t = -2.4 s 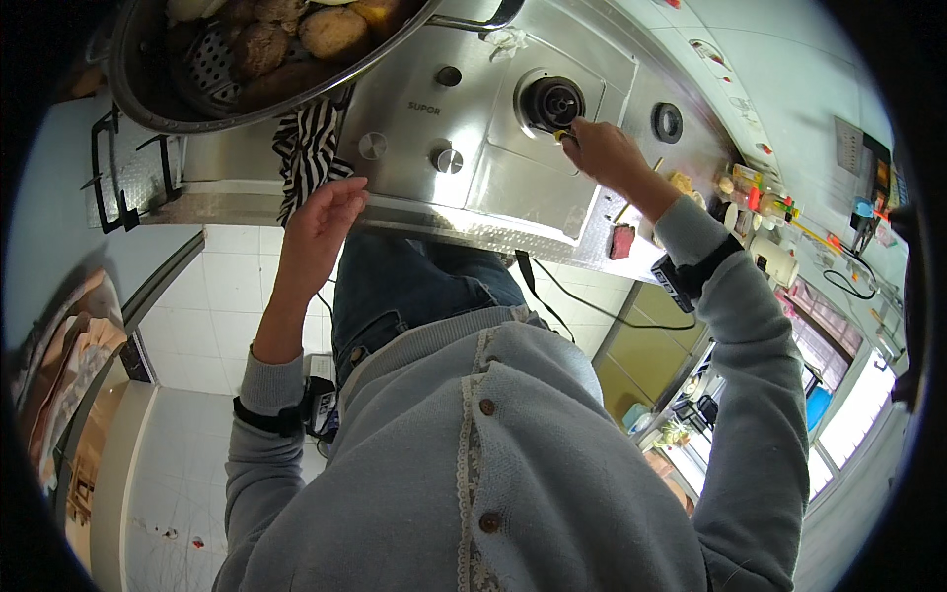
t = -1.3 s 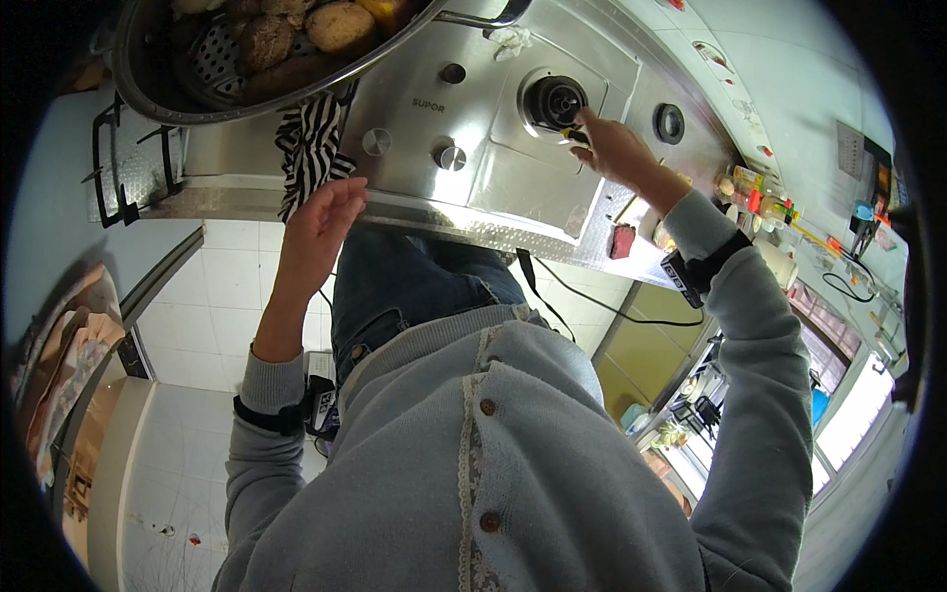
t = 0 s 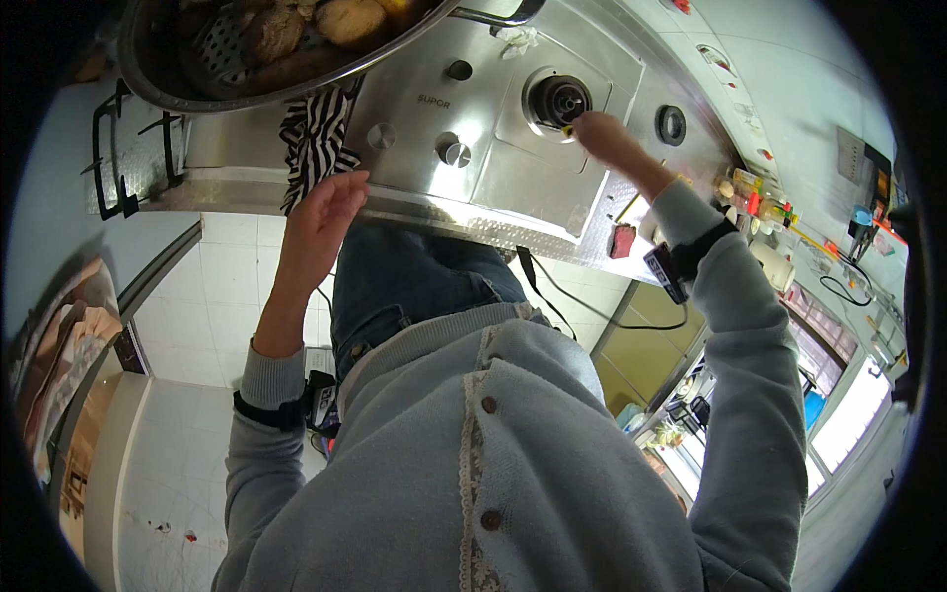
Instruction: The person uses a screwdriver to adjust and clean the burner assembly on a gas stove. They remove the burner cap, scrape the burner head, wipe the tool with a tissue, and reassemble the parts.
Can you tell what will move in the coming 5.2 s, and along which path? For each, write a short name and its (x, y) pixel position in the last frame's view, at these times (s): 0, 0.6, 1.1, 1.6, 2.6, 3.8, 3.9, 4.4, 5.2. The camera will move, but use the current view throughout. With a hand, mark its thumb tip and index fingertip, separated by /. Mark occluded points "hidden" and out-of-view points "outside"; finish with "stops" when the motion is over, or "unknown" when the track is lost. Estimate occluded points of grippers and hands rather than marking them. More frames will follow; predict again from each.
right hand: (566, 132)/(582, 135) (571, 130)/(572, 158) (573, 128)/(574, 147) (576, 127)/(572, 144) (570, 130)/(571, 136) (570, 141)/(574, 135) (566, 129)/(572, 135) (566, 155)/(575, 136) (574, 145)/(573, 135)

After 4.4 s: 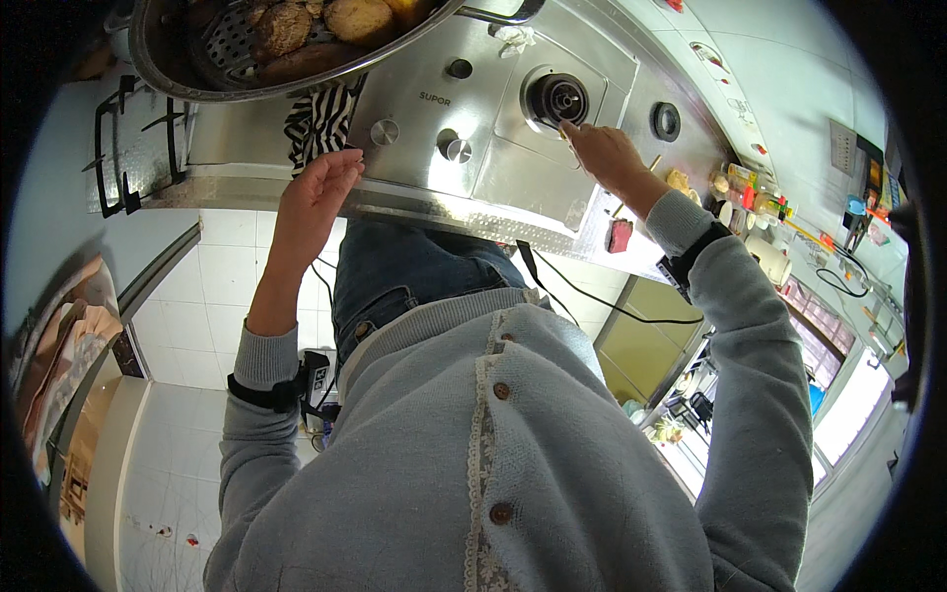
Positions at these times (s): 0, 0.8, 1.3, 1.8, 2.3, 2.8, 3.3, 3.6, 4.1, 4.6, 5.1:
yellow and black screwdriver: (565, 135) (567, 133) (568, 129) (564, 127) (566, 134) (656, 215) (604, 194) (602, 192) (639, 196) (618, 186) (575, 140)
left hand: (351, 169)/(358, 155) (348, 181)/(355, 167) (346, 184)/(353, 168) (354, 185)/(360, 170) (418, 214)/(427, 186) (688, 483)/(701, 456) (653, 344)/(662, 326) (592, 243)/(590, 233) (616, 184)/(614, 190) (549, 152)/(544, 153) (532, 151)/(530, 150)
right hand: (563, 150)/(572, 132) (571, 141)/(570, 132) (564, 132)/(567, 124) (560, 127)/(562, 135) (561, 125)/(565, 141) (652, 212)/(640, 210) (596, 198)/(604, 191) (595, 193)/(600, 190) (626, 196)/(626, 185) (611, 187)/(607, 185) (557, 140)/(567, 143)

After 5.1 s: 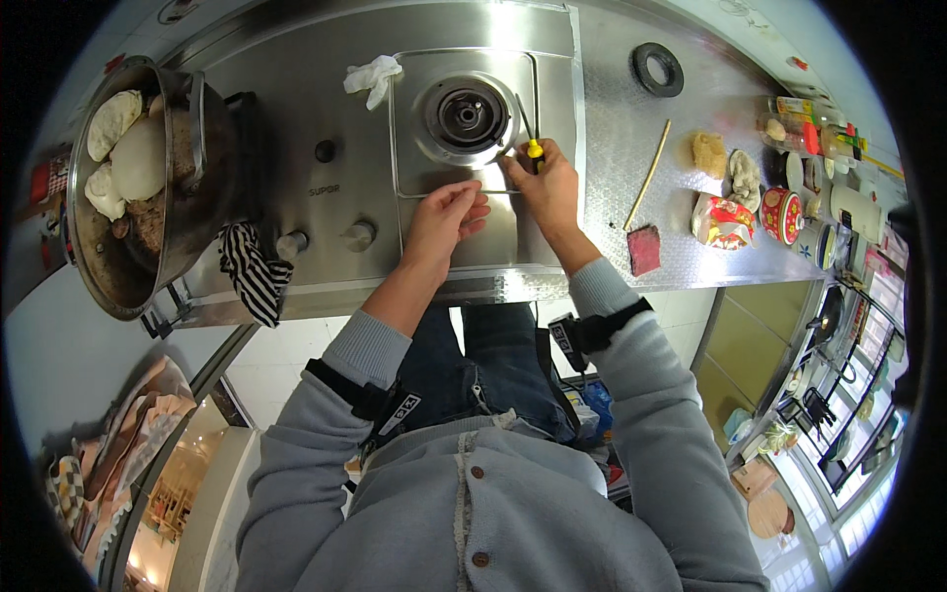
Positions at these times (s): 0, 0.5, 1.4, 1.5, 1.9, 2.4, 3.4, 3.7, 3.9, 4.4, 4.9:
yellow and black screwdriver: (534, 148) (531, 149) (564, 222) (564, 222) (569, 220) (589, 202) (562, 130) (553, 129) (548, 122) (568, 128) (523, 109)
small metal screw: hidden hidden (491, 167) (493, 168) (506, 175) (547, 159) (516, 120) (513, 124) (511, 120) stops
left hand: (470, 188)/(479, 185) (472, 181)/(482, 181) (478, 160)/(492, 172) (480, 161)/(494, 172) (496, 162)/(502, 169) (537, 150)/(547, 154) (517, 119)/(527, 117) (526, 132)/(534, 128) (523, 154)/(537, 151) (485, 190)/(501, 186) (488, 200)/(501, 195)
right hand: (507, 159)/(529, 154) (509, 158)/(521, 155) (568, 242)/(567, 214) (567, 240)/(565, 212) (572, 236)/(569, 207) (589, 216)/(594, 193) (577, 142)/(564, 122) (565, 135)/(556, 118) (559, 129)/(551, 112) (569, 139)/(577, 123) (511, 124)/(518, 117)

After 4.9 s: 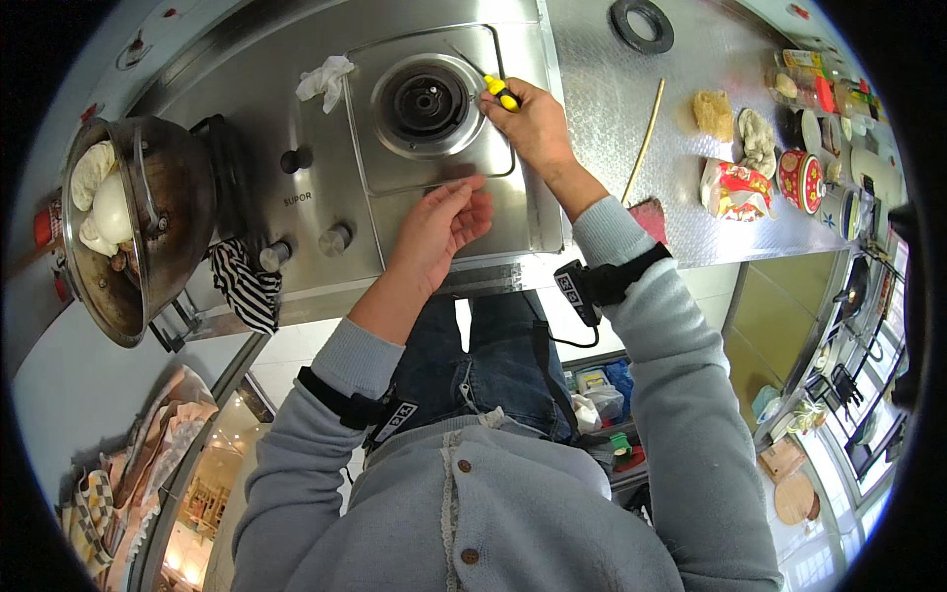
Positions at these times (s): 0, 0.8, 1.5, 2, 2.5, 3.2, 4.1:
yellow and black screwdriver: (494, 86) (481, 81) (485, 77) (498, 77) (482, 76) (484, 77) (531, 98)
left hand: (464, 188)/(480, 181) (453, 193)/(470, 185) (451, 190)/(469, 183) (448, 193)/(465, 185) (442, 197)/(460, 188) stops
right hand: (482, 103)/(491, 95) (474, 95)/(484, 84) (471, 95)/(482, 82) (484, 95)/(497, 85) (481, 93)/(493, 81) (480, 93)/(495, 82) (536, 116)/(540, 92)

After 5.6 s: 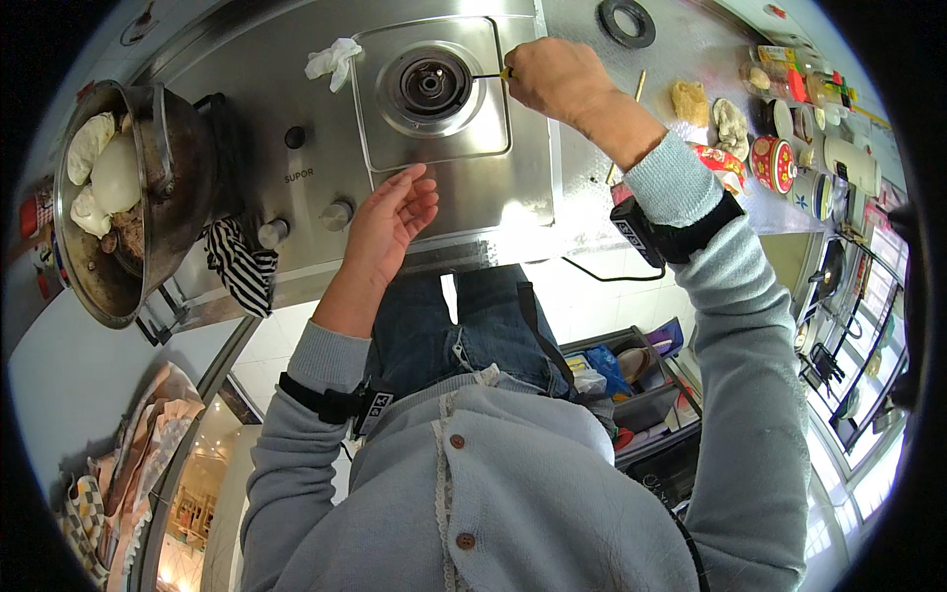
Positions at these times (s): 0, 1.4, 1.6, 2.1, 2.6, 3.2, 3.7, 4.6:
left hand: (405, 176)/(422, 170) (507, 78)/(518, 80) (502, 72)/(514, 75) (508, 65)/(529, 74) (502, 63)/(529, 74) (497, 61)/(528, 75) (498, 63)/(529, 78) (282, 264)/(300, 250)
right hand: (519, 77)/(525, 74) (498, 81)/(518, 66) (504, 81)/(521, 64) (521, 71)/(531, 51) (525, 74)/(530, 48) (513, 69)/(535, 57) (519, 75)/(535, 56) (523, 64)/(530, 43)

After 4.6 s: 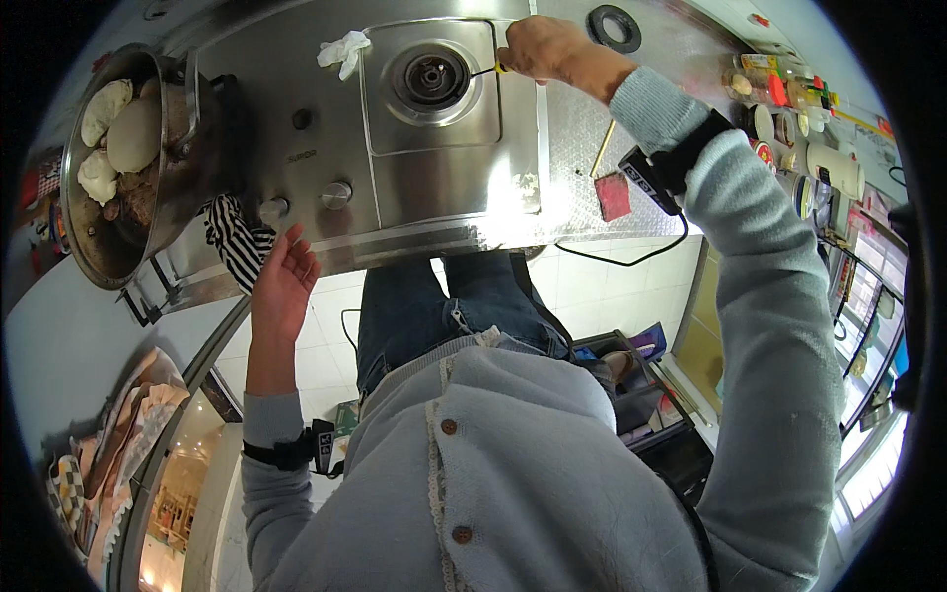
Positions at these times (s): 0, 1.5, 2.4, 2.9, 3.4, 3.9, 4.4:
right hand: (517, 64)/(524, 46) (491, 62)/(505, 66) (473, 52)/(485, 63) (473, 67)/(507, 80) (487, 57)/(512, 71) (492, 59)/(498, 61) (495, 61)/(520, 69)

